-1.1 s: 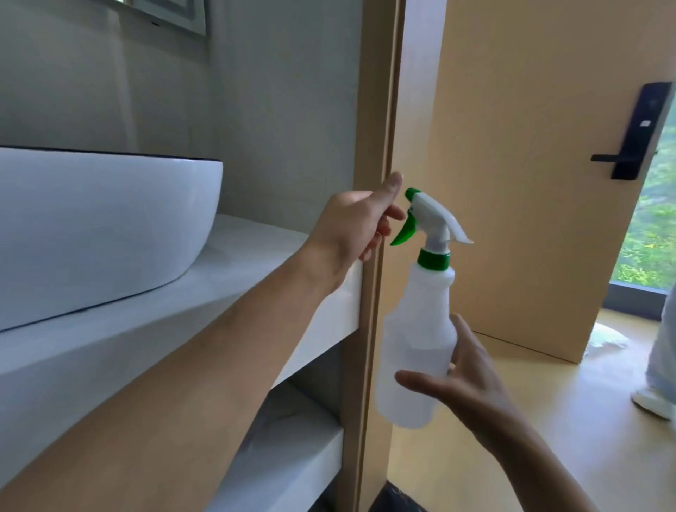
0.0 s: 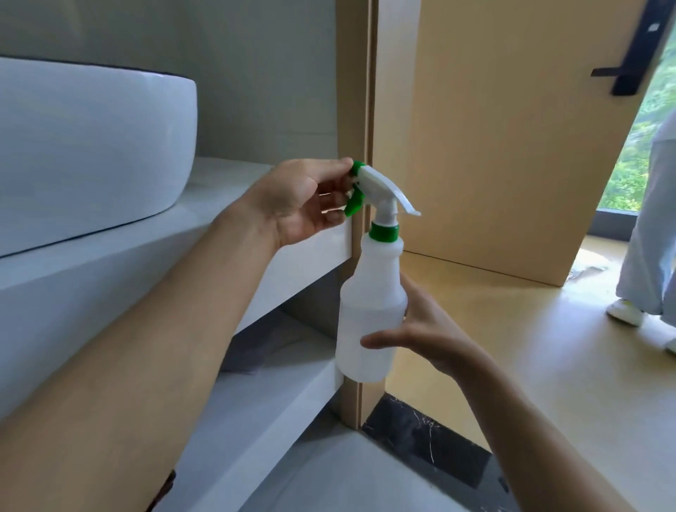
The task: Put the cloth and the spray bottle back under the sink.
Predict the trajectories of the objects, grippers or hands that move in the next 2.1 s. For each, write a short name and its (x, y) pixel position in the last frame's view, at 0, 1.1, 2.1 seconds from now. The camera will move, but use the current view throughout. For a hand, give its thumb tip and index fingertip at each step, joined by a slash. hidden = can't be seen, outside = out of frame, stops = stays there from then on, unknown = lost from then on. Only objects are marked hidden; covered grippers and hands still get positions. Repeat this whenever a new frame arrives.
white spray bottle with green trigger: (374, 280) (376, 334) (275, 377)
left hand: (351, 163)/(350, 176) (355, 251)/(366, 255) (240, 374)/(236, 344)
right hand: (361, 338)/(365, 275) (369, 391)/(366, 329) (294, 413)/(292, 364)

